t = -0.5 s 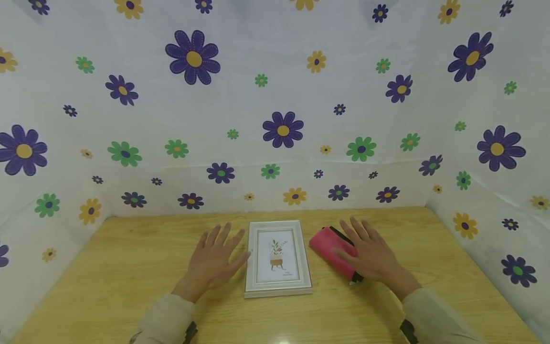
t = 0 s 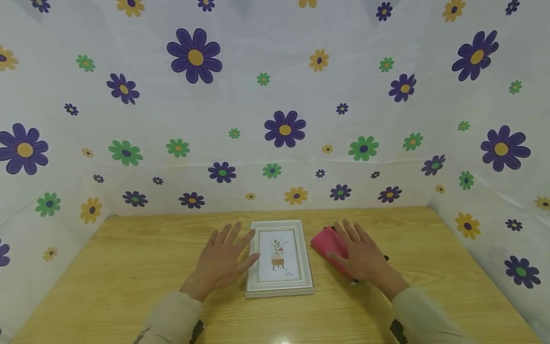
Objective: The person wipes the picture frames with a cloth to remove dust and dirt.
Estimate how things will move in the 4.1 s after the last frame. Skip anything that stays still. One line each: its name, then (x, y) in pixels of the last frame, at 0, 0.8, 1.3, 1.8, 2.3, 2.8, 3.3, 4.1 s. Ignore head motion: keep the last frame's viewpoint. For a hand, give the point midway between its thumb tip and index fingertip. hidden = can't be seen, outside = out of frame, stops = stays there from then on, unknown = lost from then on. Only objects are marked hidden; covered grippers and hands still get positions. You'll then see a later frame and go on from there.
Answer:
pink cloth with black trim: (337, 252) (335, 249) (336, 249) (337, 248) (339, 246) (338, 232) (320, 234) (312, 239)
right hand: (320, 233) (318, 236) (319, 240) (322, 240) (325, 234) (326, 223) (309, 224) (301, 229)

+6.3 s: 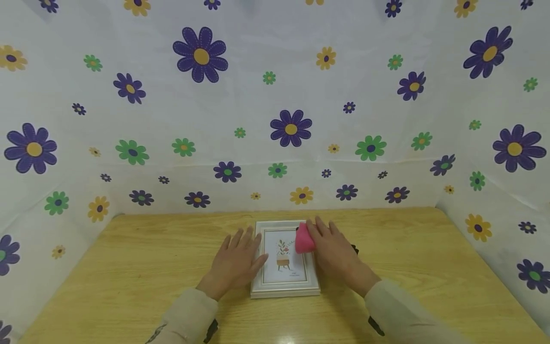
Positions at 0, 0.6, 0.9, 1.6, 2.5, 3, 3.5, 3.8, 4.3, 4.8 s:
pink cloth with black trim: (313, 242) (311, 252) (309, 258) (310, 260) (311, 259) (311, 259) (309, 256) (311, 240) (296, 226) (276, 226)
left hand: (256, 239) (255, 244) (254, 247) (254, 248) (260, 255) (259, 258) (262, 259) (261, 259) stops
right hand: (301, 230) (297, 240) (296, 247) (289, 248) (292, 249) (291, 249) (293, 248) (293, 226) (278, 217) (256, 220)

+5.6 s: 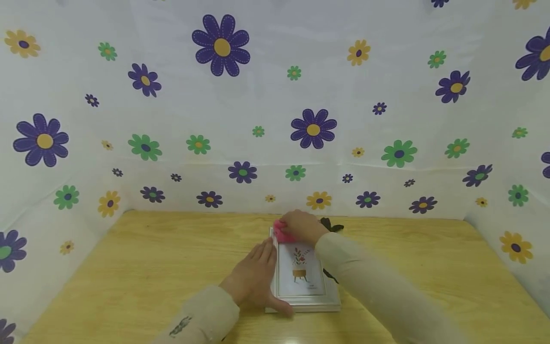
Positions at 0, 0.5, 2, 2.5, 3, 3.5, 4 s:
pink cloth with black trim: (294, 231) (313, 229) (293, 228) (305, 228) (316, 229) (294, 228) (318, 229)
right hand: (272, 223) (286, 220) (271, 223) (282, 224) (290, 222) (271, 222) (294, 221)

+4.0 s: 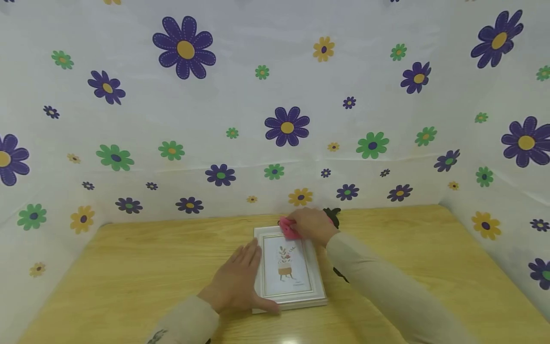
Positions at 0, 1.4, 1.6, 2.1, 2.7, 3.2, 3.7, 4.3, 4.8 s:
pink cloth with black trim: (301, 226) (283, 228) (279, 226) (292, 225) (307, 224) (292, 225) (280, 227) (303, 225) (299, 225)
right hand: (277, 220) (263, 224) (260, 225) (267, 222) (282, 222) (269, 221) (258, 222) (278, 222) (273, 220)

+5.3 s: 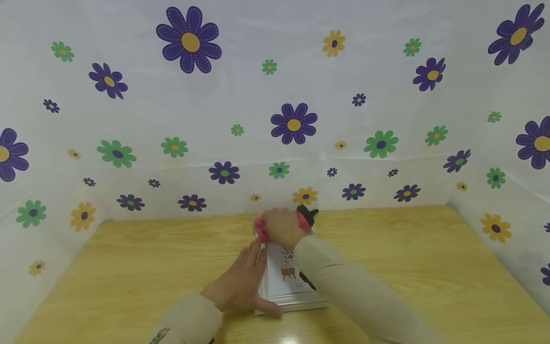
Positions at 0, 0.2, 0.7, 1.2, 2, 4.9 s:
pink cloth with black trim: (280, 226) (302, 225) (285, 226) (314, 225) (319, 225) (322, 224)
right hand: (258, 222) (277, 221) (264, 223) (288, 221) stops

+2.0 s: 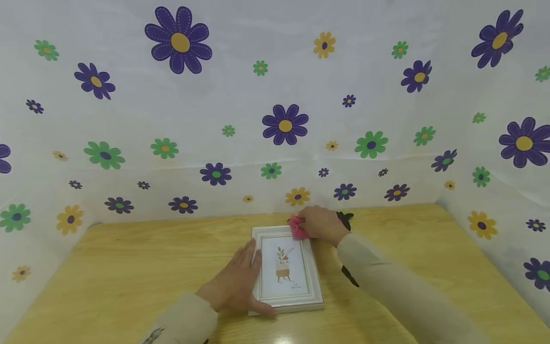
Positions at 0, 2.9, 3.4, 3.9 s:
pink cloth with black trim: (311, 226) (314, 224) (278, 226) (298, 225)
right hand: (285, 220) (284, 221) (257, 226) (275, 226)

